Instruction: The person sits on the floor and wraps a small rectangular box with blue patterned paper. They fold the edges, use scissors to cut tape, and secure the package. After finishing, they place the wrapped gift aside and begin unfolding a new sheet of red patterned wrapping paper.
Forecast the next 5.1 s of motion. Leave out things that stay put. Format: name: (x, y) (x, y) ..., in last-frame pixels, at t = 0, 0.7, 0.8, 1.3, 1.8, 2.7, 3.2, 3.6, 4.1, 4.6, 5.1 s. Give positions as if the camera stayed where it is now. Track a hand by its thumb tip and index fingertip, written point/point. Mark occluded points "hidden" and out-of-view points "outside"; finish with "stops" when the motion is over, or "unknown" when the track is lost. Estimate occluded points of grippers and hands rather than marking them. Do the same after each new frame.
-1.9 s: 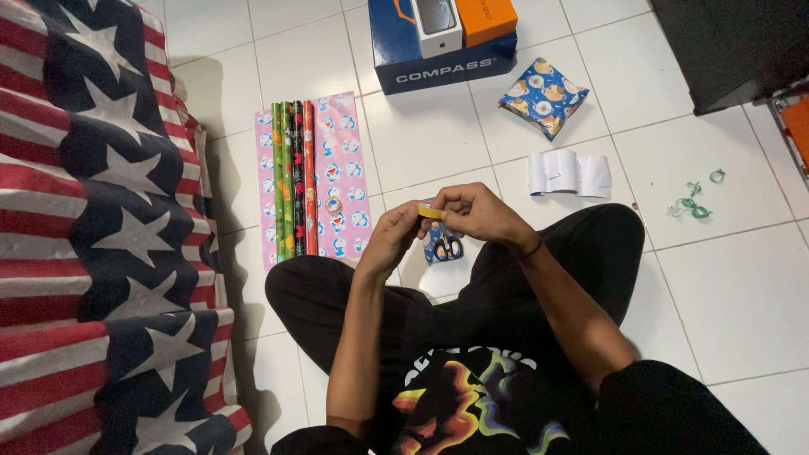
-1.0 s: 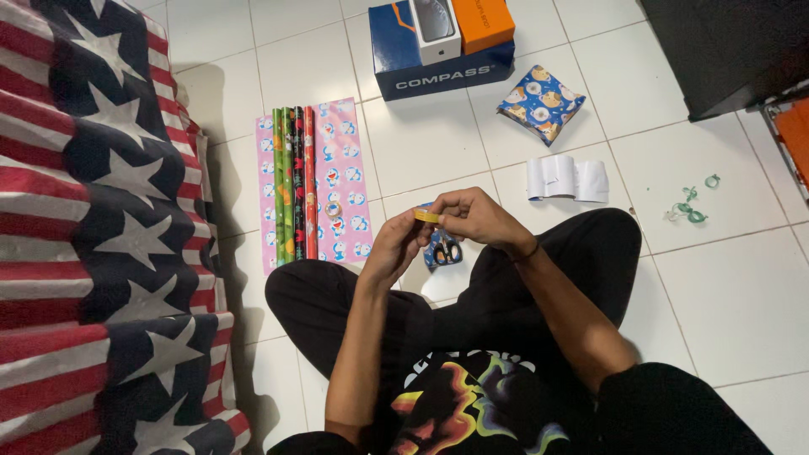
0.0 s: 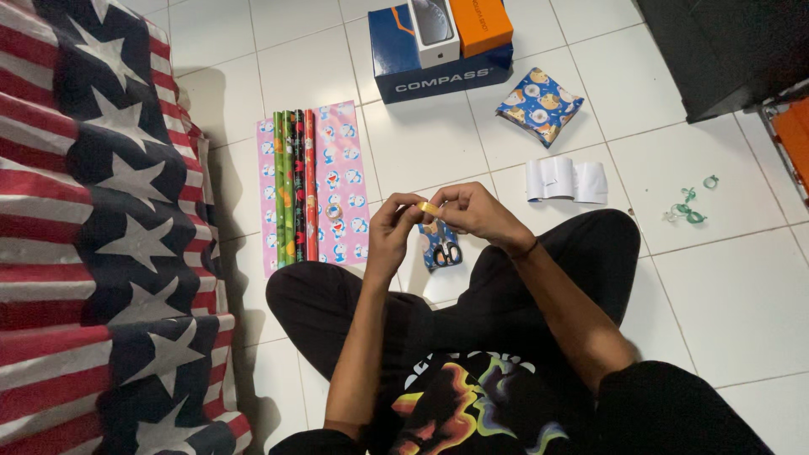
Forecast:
left hand: (419, 208)/(424, 204) (416, 208)/(414, 186) (422, 216)/(426, 197) (416, 209)/(420, 199) (417, 210)/(422, 202) (417, 211)/(414, 199) (425, 220)/(420, 207) (431, 224)/(429, 211) (431, 221)/(428, 206) (435, 225)/(429, 209) (438, 226)/(432, 219)
right hand: (434, 213)/(430, 220) (438, 215)/(429, 216) (437, 213)/(431, 217) (440, 212)/(431, 217) (438, 215)/(429, 223) (444, 201)/(428, 189) (434, 204)/(430, 190) (437, 206)/(433, 200) (439, 202)/(433, 195) (441, 200)/(441, 200) (444, 190)/(443, 191)

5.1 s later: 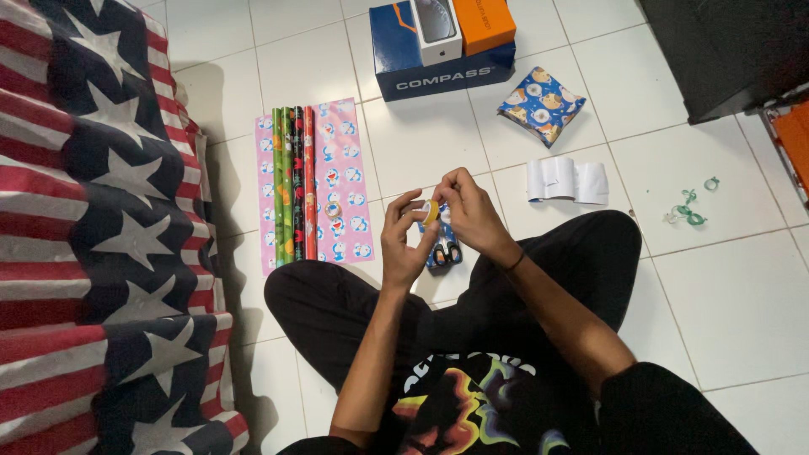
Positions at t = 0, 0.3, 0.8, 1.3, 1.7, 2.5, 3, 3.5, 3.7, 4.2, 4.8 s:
yellowish tape roll: (430, 212) (432, 211) (435, 212) (434, 213) (437, 218) (438, 232) (435, 233) (418, 215) (412, 211) (410, 212) (419, 221)
black-handled scissors: (445, 249) (445, 249) (445, 249) (445, 249) (445, 249) (445, 249) (445, 249) (444, 247) (444, 242) (447, 238) (486, 217)
left hand: (438, 225)/(432, 219) (436, 221)/(415, 201) (441, 228)/(429, 205) (440, 226)/(416, 219) (441, 231)/(415, 206) (445, 239)/(439, 202) (440, 241)/(439, 203) (423, 222)/(409, 185) (419, 219)/(402, 183) (415, 218)/(399, 183) (422, 230)/(414, 190)
right hand: (444, 189)/(443, 190) (443, 189)/(442, 185) (440, 190)/(441, 185) (440, 188)/(443, 185) (442, 195)/(443, 187) (445, 193)/(446, 191) (441, 191)/(440, 191) (443, 245)/(457, 242) (437, 252)/(455, 243) (441, 250)/(459, 252) (496, 233)/(498, 236)

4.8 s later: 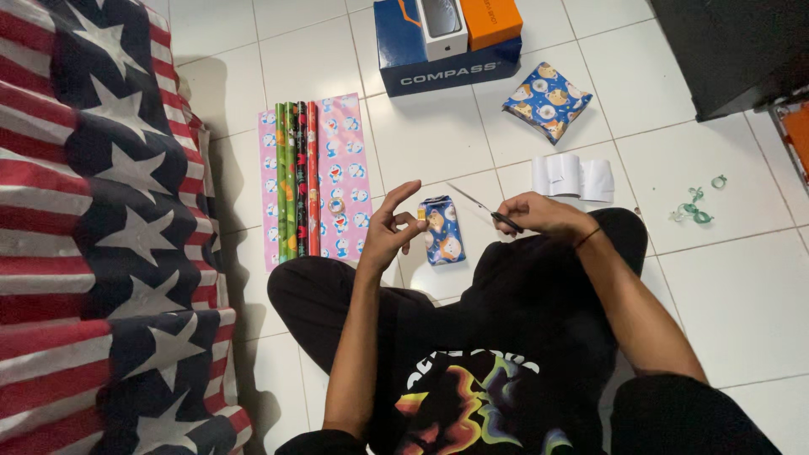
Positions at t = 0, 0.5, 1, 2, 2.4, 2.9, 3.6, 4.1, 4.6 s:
yellowish tape roll: (422, 216) (430, 227) (433, 229) (426, 230) (434, 227) (435, 229) (413, 216) hidden hidden
black-handled scissors: (490, 212) (492, 224) (489, 226) (507, 199) (518, 205) stops
small box wrapped in blue patterned paper: (444, 231) (444, 231) (444, 231) (444, 231) (444, 231) (444, 231) (444, 231) (444, 231) (448, 213)
left hand: (426, 225)/(417, 184) (436, 236)/(429, 193) (439, 240)/(434, 194) (431, 238)/(418, 188) (439, 236)/(419, 181) (441, 238)/(423, 183) (418, 226)/(411, 188) (408, 216)/(408, 197) (436, 212)/(429, 189)
right hand: (500, 228)/(502, 231) (503, 239)/(508, 235) (501, 240)/(508, 237) (507, 221)/(529, 220) (508, 217)/(524, 214) (445, 192)/(435, 200) (456, 191)/(461, 193) (460, 193)/(466, 191) (451, 224)/(472, 192)

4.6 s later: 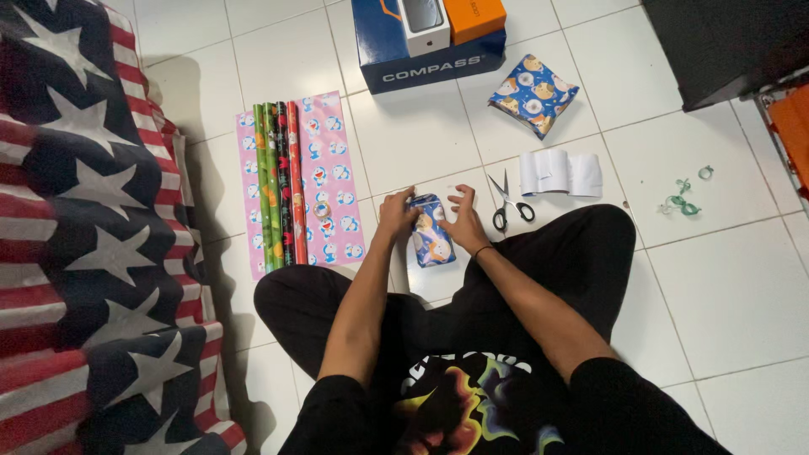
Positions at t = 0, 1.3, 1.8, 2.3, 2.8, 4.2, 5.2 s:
left hand: (422, 210)/(413, 187) (441, 236)/(424, 204) (443, 238)/(413, 200) (443, 237)/(411, 200) (444, 237)/(414, 200) (446, 236)/(417, 201) (444, 241)/(421, 196)
right hand: (438, 223)/(458, 189) (437, 215)/(433, 192) (431, 206)/(439, 206) (427, 210)/(435, 210) (425, 209)/(431, 209) (426, 208)/(433, 209) (436, 209)/(445, 207)

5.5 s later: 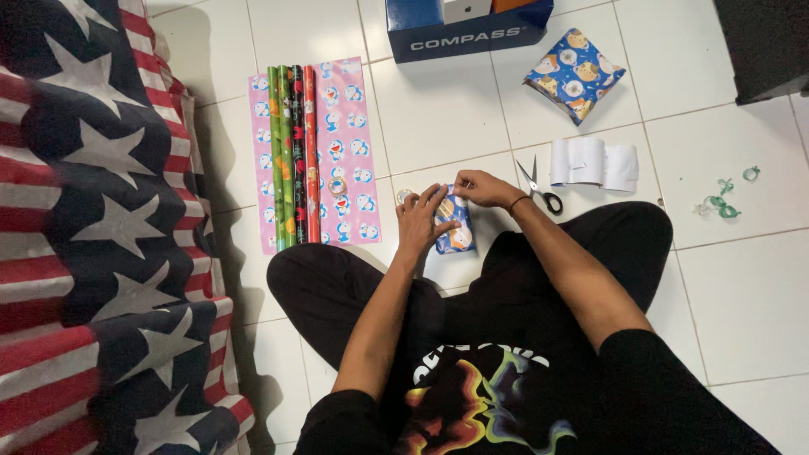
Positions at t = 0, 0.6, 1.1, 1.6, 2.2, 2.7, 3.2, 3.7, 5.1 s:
left hand: (461, 227)/(445, 188) (462, 226)/(442, 190) (462, 225)/(443, 190) (448, 222)/(446, 192) (450, 223)/(443, 183) (447, 223)/(451, 188) (448, 222)/(452, 190) (447, 222)/(452, 189) (449, 222)/(428, 182)
right hand: (454, 192)/(459, 193) (455, 199)/(459, 203) (457, 195)/(460, 199) (463, 195)/(465, 198) (454, 199)/(456, 204) (455, 198)/(456, 204) (456, 201)/(462, 209) (455, 204)/(466, 213) (437, 230)/(452, 192)

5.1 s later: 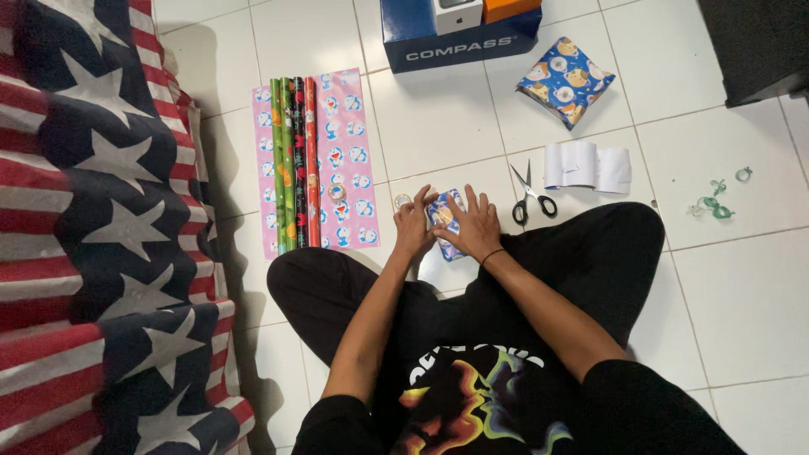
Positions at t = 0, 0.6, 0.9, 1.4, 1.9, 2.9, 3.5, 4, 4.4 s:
yellowish tape roll: (402, 201) (402, 203) (402, 203) (425, 197) (440, 204) (441, 210) (447, 211) (443, 209) (448, 218)
left hand: (448, 227)/(426, 187) (419, 206)/(395, 182) (409, 214)/(395, 201) (430, 208)/(422, 200) (448, 217)/(438, 211) (453, 219)/(428, 201) (453, 225)/(439, 211) (451, 221)/(427, 212) (456, 223)/(443, 198)
right hand: (435, 234)/(450, 196) (529, 198)/(541, 194) (511, 196)/(522, 189) (478, 195)/(480, 178) (451, 211)/(441, 187) (449, 197)/(450, 195) (453, 190)/(454, 191) (444, 186)/(446, 185) (454, 187)/(455, 187)

